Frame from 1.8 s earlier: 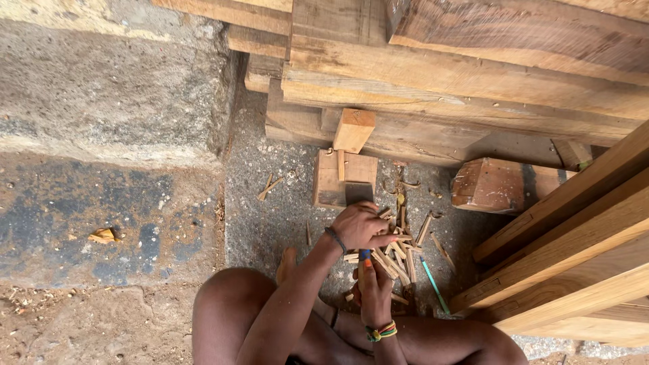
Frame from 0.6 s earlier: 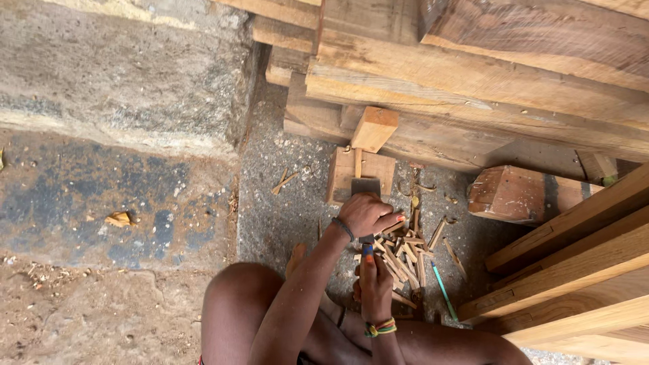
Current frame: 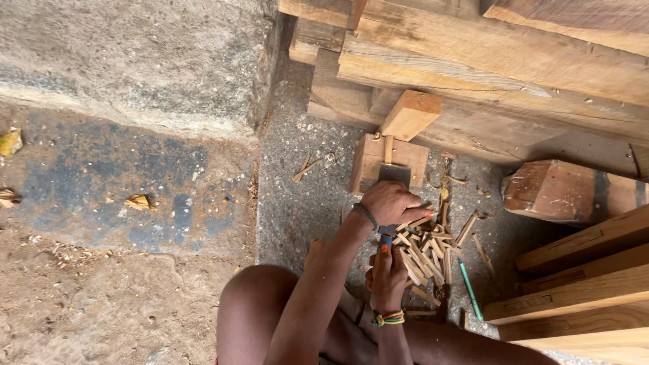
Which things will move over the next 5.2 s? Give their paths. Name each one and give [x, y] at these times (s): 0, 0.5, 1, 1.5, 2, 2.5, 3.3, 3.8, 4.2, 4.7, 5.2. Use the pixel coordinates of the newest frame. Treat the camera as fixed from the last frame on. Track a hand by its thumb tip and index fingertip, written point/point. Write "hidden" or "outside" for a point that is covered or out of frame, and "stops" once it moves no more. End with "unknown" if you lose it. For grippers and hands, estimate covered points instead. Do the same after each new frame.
wide-blade chisel with wooden handle: [387, 229] [395, 214] [389, 190] [388, 187] [419, 220] [437, 247] [415, 245] [410, 243] [404, 240] [396, 238] [393, 240]
left hand: [430, 215]/[411, 209] [436, 201]/[414, 196] [437, 189]/[427, 175] [414, 178]/[402, 167] [391, 203]/[373, 154] [397, 200]/[374, 155] [450, 239]/[427, 232] [444, 231]/[428, 228] [439, 218]/[425, 215] [432, 216]/[416, 214] [431, 220]/[414, 216]
right hand: [389, 246]/[378, 254] [396, 230]/[384, 241] [389, 208]/[378, 210] [388, 206]/[375, 209] [418, 237]/[403, 242] [438, 266]/[424, 268] [423, 266]/[407, 268] [418, 265]/[403, 267] [412, 264]/[398, 263] [398, 259]/[386, 265] [394, 261]/[382, 265]

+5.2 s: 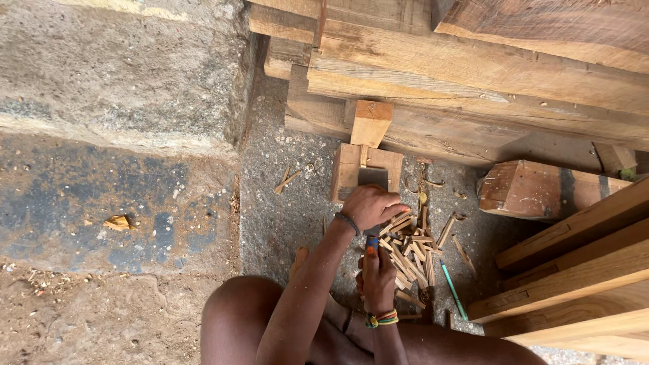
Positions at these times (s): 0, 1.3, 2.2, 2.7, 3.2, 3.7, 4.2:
wide-blade chisel with wooden handle: [372, 231] [378, 198] [439, 247] [416, 247] [408, 252] [390, 246] [378, 241]
left hand: [407, 209]/[392, 207] [417, 177]/[408, 172] [383, 205]/[368, 168] [370, 182]/[356, 157] [361, 177]/[353, 163] [384, 193]/[366, 155] [422, 236]/[402, 228]
right hand: [374, 251]/[363, 257] [375, 216]/[368, 225] [434, 262]/[422, 275] [415, 265]/[401, 276] [408, 271]/[395, 281] [391, 265]/[379, 271] [382, 260]/[369, 265]

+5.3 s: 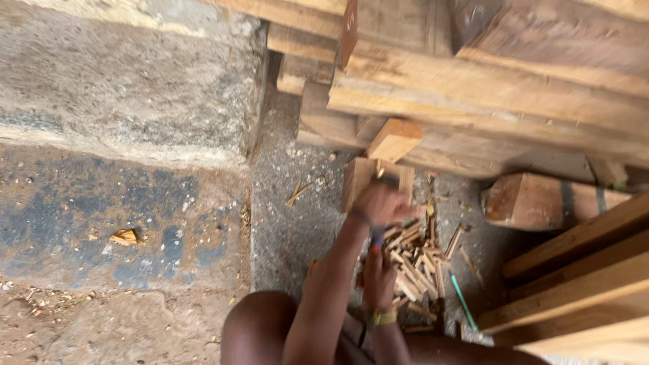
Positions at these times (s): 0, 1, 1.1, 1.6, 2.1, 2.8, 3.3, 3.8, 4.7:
wide-blade chisel with wooden handle: [379, 231] [367, 212] [368, 214] [402, 233] [434, 271] [507, 353] [415, 284] [388, 265] [377, 260]
left hand: [420, 206]/[399, 203] [359, 200]/[336, 176] [356, 199]/[337, 177] [361, 190]/[347, 173] [363, 186]/[342, 167] [344, 213]/[324, 199] [346, 223]/[331, 208] [425, 269]/[409, 258] [415, 255]/[393, 249]
right hand: [377, 247]/[366, 258] [369, 227]/[359, 228] [369, 231]/[359, 234] [405, 254]/[391, 263] [436, 288]/[422, 293] outside/[483, 364] [415, 313]/[426, 295] [391, 286]/[384, 276] [379, 278]/[385, 262]

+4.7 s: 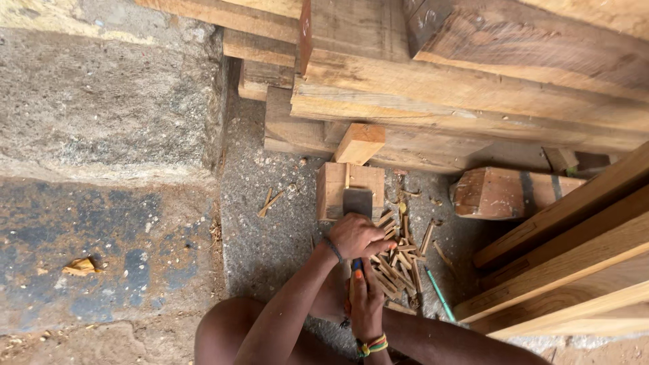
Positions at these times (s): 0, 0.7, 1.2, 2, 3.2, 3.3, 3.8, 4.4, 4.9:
wide-blade chisel with wooden handle: [357, 253] [352, 224] [399, 242] [380, 261] [368, 257] [360, 255] [346, 257] [342, 251] [338, 244]
left hand: [393, 245]/[372, 242] [389, 217]/[371, 209] [348, 205]/[338, 189] [338, 201]/[331, 178] [343, 199]/[325, 177] [357, 211]/[345, 190] [379, 249]/[357, 246] [373, 230]/[361, 232] [372, 230]/[349, 229]
right hand: [360, 271]/[364, 255] [354, 243]/[356, 226] [401, 260]/[401, 242] [384, 280]/[387, 264] [372, 277]/[374, 260] [364, 275]/[366, 258] [353, 276]/[352, 261] [350, 273]/[351, 255] [341, 264]/[344, 247]

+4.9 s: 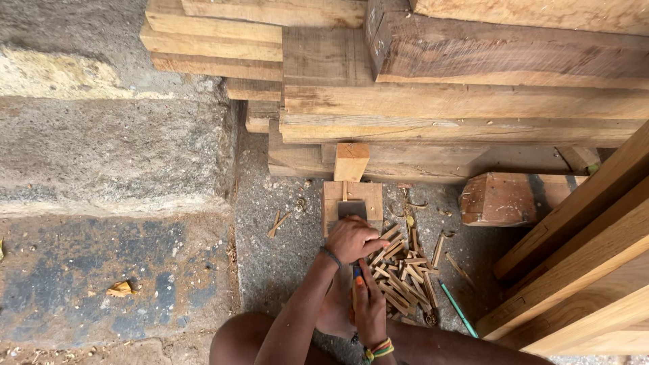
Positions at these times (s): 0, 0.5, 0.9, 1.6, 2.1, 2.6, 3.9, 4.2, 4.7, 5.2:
wide-blade chisel with wooden handle: [356, 261] [353, 244] [352, 234] [377, 271] [377, 271] [375, 269] [376, 270] [367, 271] [367, 266] [366, 253]
left hand: [388, 245]/[366, 245] [386, 230]/[367, 229] [385, 217]/[378, 212] [410, 266]/[394, 264] [409, 264]/[388, 262] [407, 259]/[387, 262] [404, 257]/[384, 258] [399, 259]/[381, 258] [397, 256]/[381, 254] [398, 242]/[377, 241]
right hand: [361, 281]/[363, 264] [356, 264]/[360, 248] [355, 251]/[357, 236] [387, 286]/[381, 275] [389, 292]/[385, 275] [386, 288]/[383, 271] [386, 290]/[383, 275] [374, 292]/[377, 275] [373, 287]/[376, 270] [371, 271]/[374, 254]

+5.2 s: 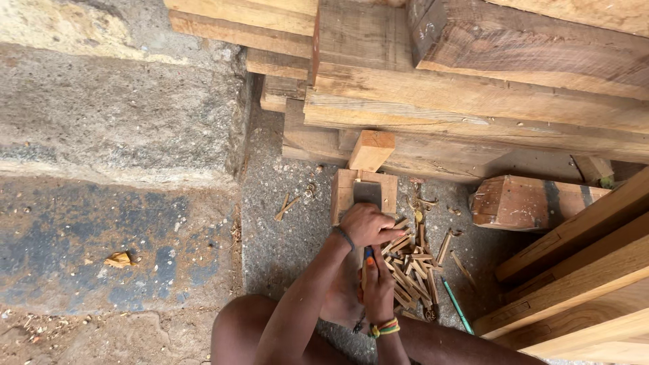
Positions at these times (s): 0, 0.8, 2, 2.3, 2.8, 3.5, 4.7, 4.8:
wide-blade chisel with wooden handle: [368, 242] [392, 221] [397, 262] [394, 259] [375, 262] [374, 259] [368, 224] [379, 228]
left hand: [402, 234]/[380, 232] [380, 214]/[373, 202] [358, 198]/[351, 188] [362, 202]/[349, 184] [407, 257]/[392, 250] [404, 241]/[388, 240] [407, 216]/[393, 209] [418, 223]/[405, 213]
right hand: [372, 260]/[376, 245] [395, 239]/[392, 220] [404, 280]/[403, 264] [401, 279]/[401, 262] [382, 282]/[382, 266] [382, 280]/[381, 260] [374, 245]/[371, 228] [379, 247]/[378, 229]

